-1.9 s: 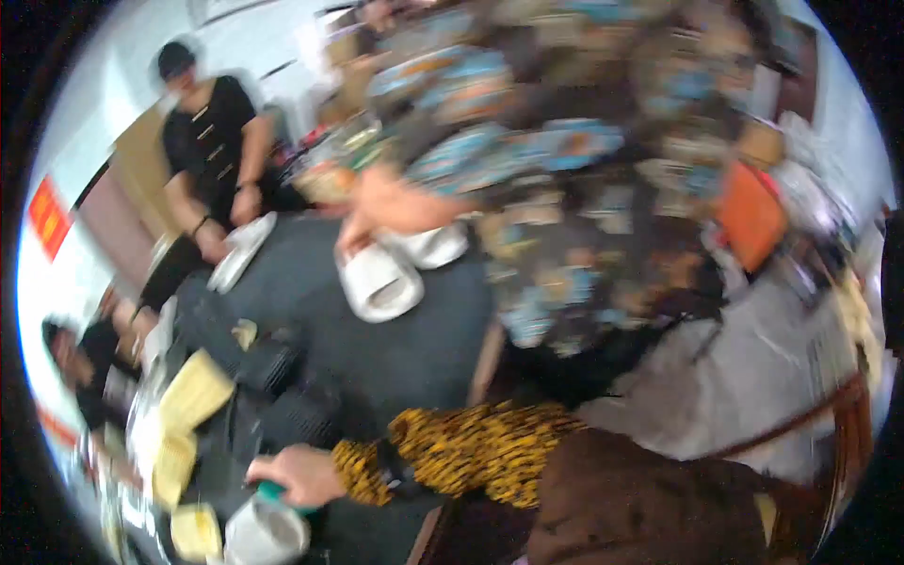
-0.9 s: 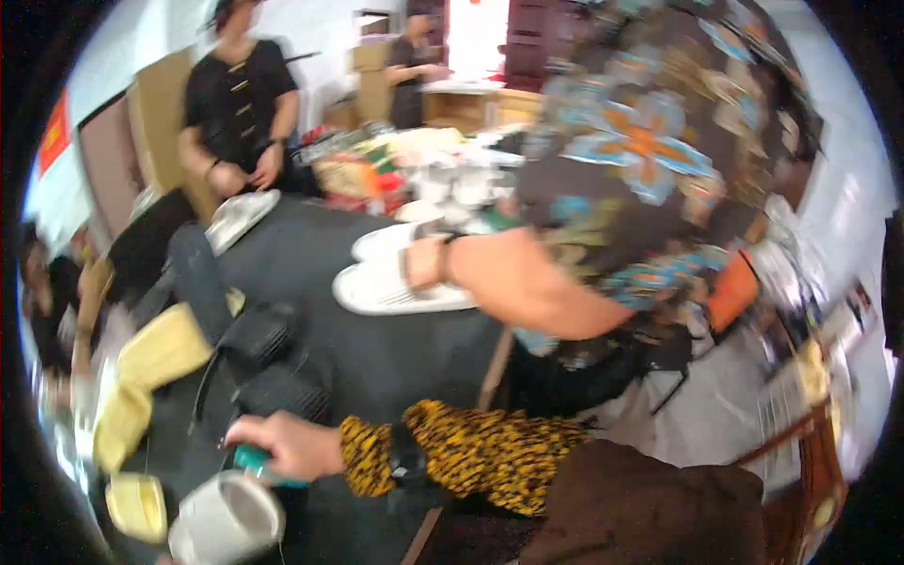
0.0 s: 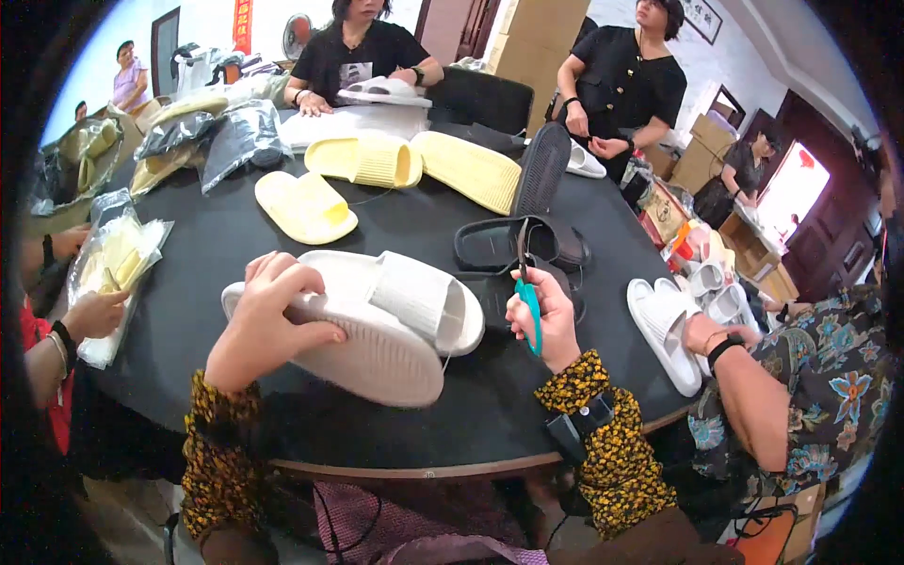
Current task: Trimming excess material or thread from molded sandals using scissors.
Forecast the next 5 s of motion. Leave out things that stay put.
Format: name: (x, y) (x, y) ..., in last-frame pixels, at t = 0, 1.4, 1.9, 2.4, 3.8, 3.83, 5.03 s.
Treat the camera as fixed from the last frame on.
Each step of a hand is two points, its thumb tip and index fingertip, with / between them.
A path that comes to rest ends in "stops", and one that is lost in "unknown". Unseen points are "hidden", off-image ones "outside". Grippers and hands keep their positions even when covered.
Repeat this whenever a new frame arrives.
teal-handled scissors: (525, 290) (419, 292) (478, 327) (465, 325) (462, 277) (460, 277) (538, 299)
pair of light gray ribbed sandals: (360, 322) (335, 315) (328, 259) (320, 245) (330, 265) (328, 266) (420, 320)
left hand: (333, 342)/(314, 300) (308, 325)/(301, 309) (280, 288)/(271, 270) (275, 270)/(265, 250) (282, 299)/(287, 276) (282, 303)/(288, 280) (397, 331)/(403, 313)
right hand: (509, 306)/(513, 276) (408, 308)/(408, 270) (460, 361)/(457, 299) (451, 350)/(451, 301) (442, 303)/(452, 249) (441, 304)/(449, 250) (519, 315)/(526, 276)

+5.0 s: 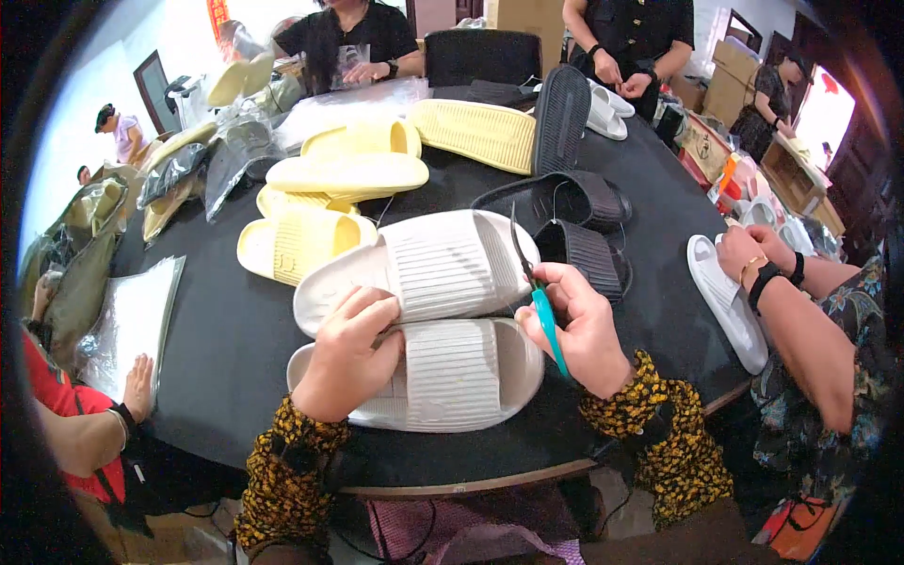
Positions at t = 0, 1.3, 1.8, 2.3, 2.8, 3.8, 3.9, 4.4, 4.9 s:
teal-handled scissors: (540, 298) (279, 453) (279, 449) (288, 446) (289, 446) (267, 463) (267, 464) (267, 432) (269, 420)
pair of light gray ribbed sandals: (421, 319) (261, 505) (261, 505) (261, 505) (261, 505) (270, 493) (270, 492) (266, 403) (439, 257)
left hand: (398, 331)/(404, 313) (178, 446)/(186, 436) (168, 487)/(172, 473) unknown
right hand: (520, 314)/(527, 275) (282, 468)/(267, 440) (282, 465)/(264, 432) (290, 464)/(268, 431) (289, 467)/(271, 431) (273, 478)/(251, 444) (273, 480)/(248, 444) (266, 453)/(245, 399) (264, 438)/(248, 396)

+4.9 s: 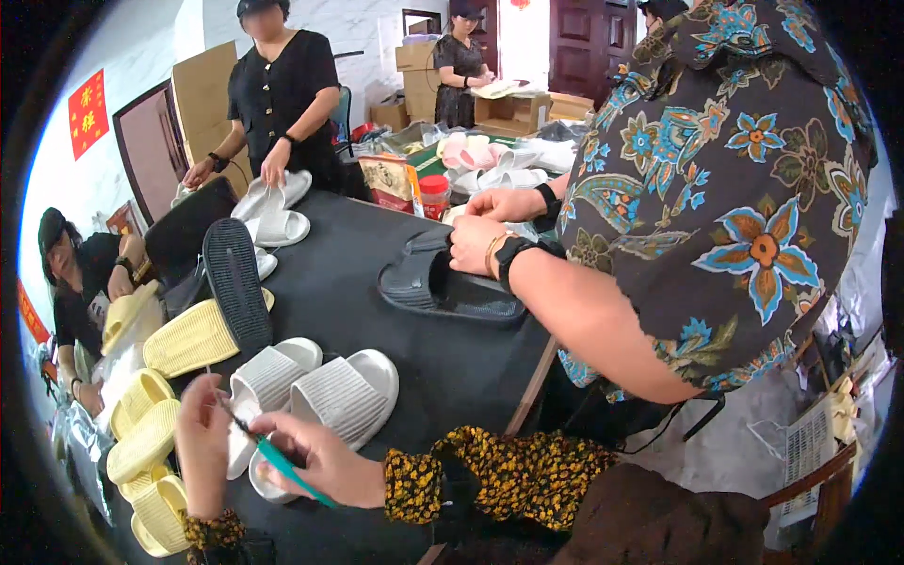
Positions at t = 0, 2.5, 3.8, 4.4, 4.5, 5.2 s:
teal-handled scissors: (268, 451) (262, 518) (261, 496) stops
pair of light gray sandals with bear emblems: hidden hidden (130, 449) (142, 461) (141, 461) (148, 454)
right hand: (263, 468)/(249, 427) (260, 534)/(256, 519) (261, 519)/(250, 496) unknown

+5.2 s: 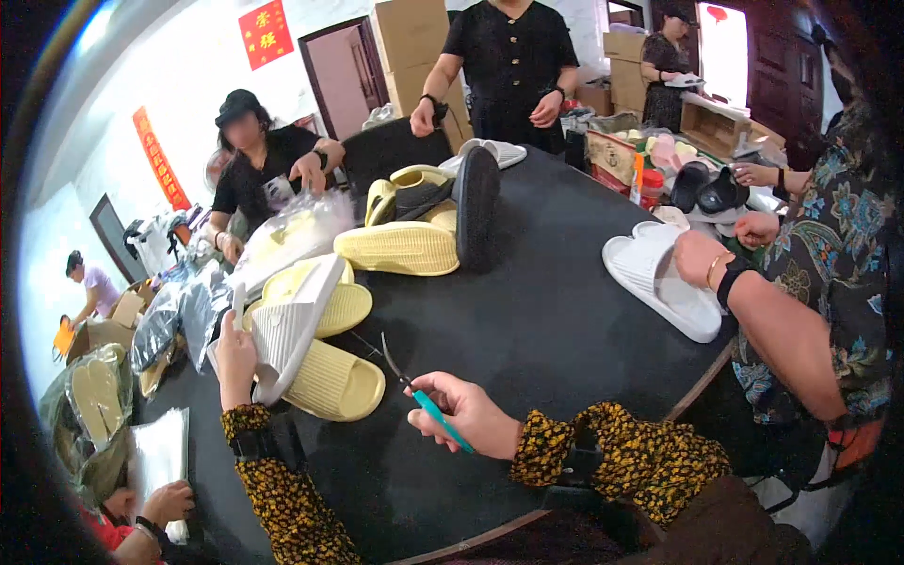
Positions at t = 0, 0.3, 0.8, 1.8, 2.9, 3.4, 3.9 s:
teal-handled scissors: (424, 400) (413, 408) (419, 403) (431, 389) (418, 393) (420, 406) (407, 464)
pair of light gray sandals with bear emblems: (282, 328) (270, 332) (317, 348) (362, 369) stops
thin white thread: hidden hidden hidden hidden hidden (372, 424) (331, 428)
left hand: (239, 333)/(235, 314) (243, 334)/(240, 307) (267, 315)/(253, 265) (301, 303)/(303, 282) (396, 449)/(382, 430) (361, 430)/(362, 428) (299, 419)/(310, 422)
right hand: (411, 417)/(407, 394) (406, 420)/(401, 398) (406, 417)/(400, 385) (421, 412)/(408, 381) (407, 410)/(400, 394) (408, 427)/(397, 409) (403, 483)/(394, 474)

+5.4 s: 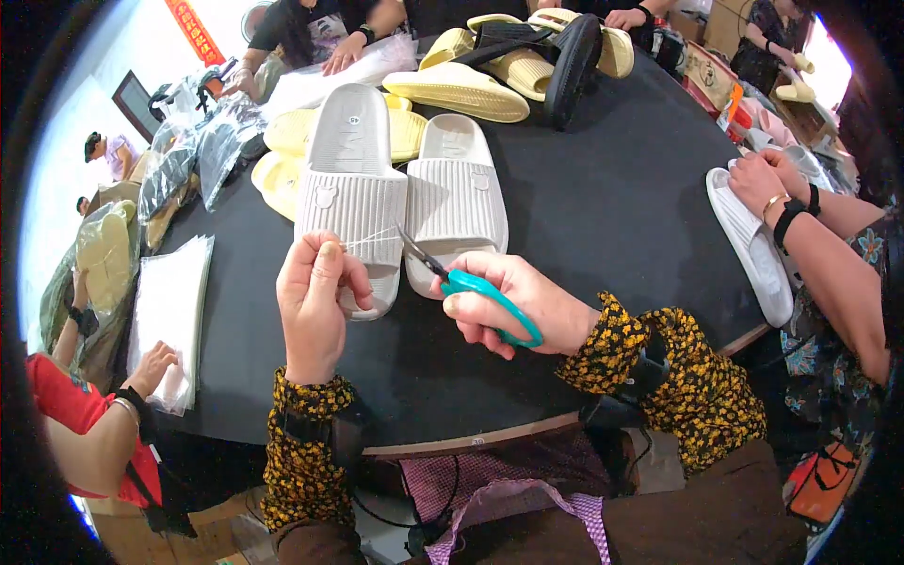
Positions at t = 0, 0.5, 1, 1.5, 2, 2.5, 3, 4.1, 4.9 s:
teal-handled scissors: (460, 284) (475, 252) (478, 241) (477, 245) (492, 254) (481, 241) (495, 228) (487, 264) (482, 268)
thin white thread: (367, 240) (325, 303) (292, 426) (263, 471) (284, 478) (300, 482) hidden hidden hidden
left hand: (328, 242)/(341, 248) (278, 301)/(294, 301) (241, 434)/(255, 421) (232, 483)/(240, 478) (316, 478)/(318, 480) (286, 490)/(293, 491) (360, 477)/(358, 472) (330, 382)/(314, 366) (358, 420)/(355, 411)
right hand: (448, 302)/(439, 299) (457, 265)/(453, 263) (465, 256)/(455, 252) (463, 258)/(459, 254) (474, 268)/(470, 260) (466, 246)/(460, 240) (470, 239)/(465, 230) (479, 283)/(474, 264) (471, 289)/(465, 270)

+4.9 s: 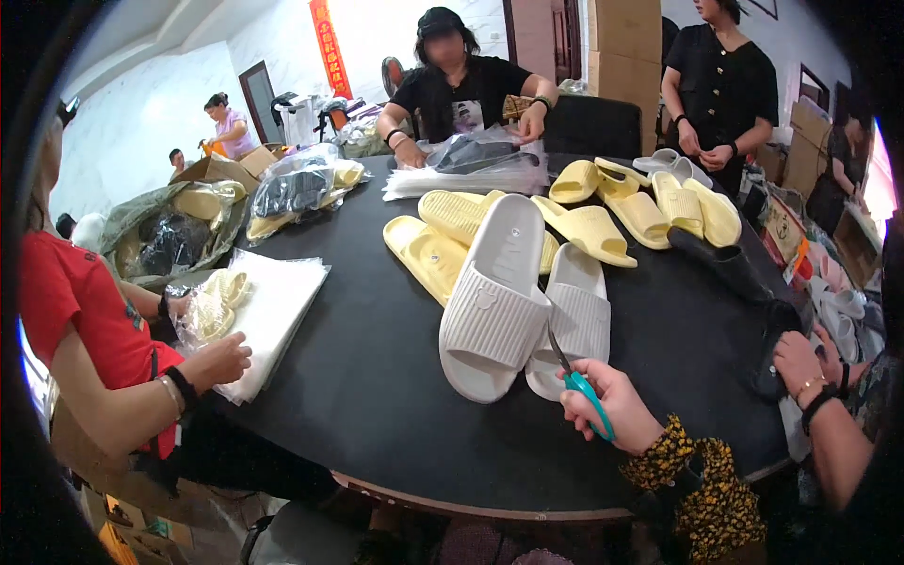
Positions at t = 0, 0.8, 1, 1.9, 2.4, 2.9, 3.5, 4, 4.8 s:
teal-handled scissors: (576, 381) (577, 357) (579, 360) (586, 338) (585, 348) (580, 356) (578, 359) (555, 383) (562, 386)
pair of light gray sandals with bear emblems: (525, 304) (525, 304) (525, 304) (509, 318) (405, 332) (455, 391) (453, 336) (439, 323) (456, 319)
left hand: (386, 477)/(386, 468) (379, 496)/(383, 475) (441, 411)/(447, 388) (529, 322)/(526, 284) (398, 304)/(384, 300) (467, 378)/(465, 357) (420, 331)/(422, 297) (418, 338)/(409, 295) (440, 352)/(422, 294)
right hand: (564, 396)/(560, 380) (567, 370)/(563, 352) (568, 372)/(564, 352) (575, 346)/(575, 321) (575, 356)/(575, 334) (570, 365)/(569, 343) (564, 374)/(567, 348) (541, 404)/(551, 362) (551, 402)/(557, 367)

